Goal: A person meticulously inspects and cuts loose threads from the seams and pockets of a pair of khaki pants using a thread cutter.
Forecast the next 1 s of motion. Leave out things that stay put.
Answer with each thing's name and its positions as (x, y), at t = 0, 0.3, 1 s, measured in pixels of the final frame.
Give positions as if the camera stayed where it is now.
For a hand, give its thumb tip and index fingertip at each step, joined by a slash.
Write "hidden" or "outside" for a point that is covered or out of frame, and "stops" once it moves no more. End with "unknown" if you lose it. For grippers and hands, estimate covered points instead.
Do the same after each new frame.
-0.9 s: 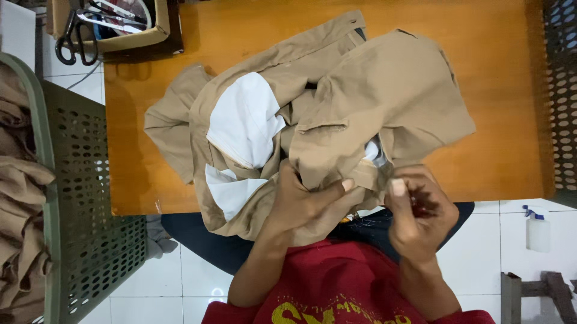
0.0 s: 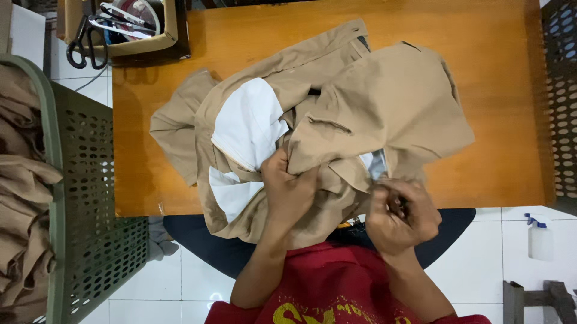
red thread cutter: (397, 207) (387, 203) (383, 196)
left hand: (314, 160)/(310, 158) (325, 168)/(321, 167) (333, 160)/(330, 151)
right hand: (381, 175)/(384, 177) (358, 177)/(360, 171) (355, 181)/(352, 173)

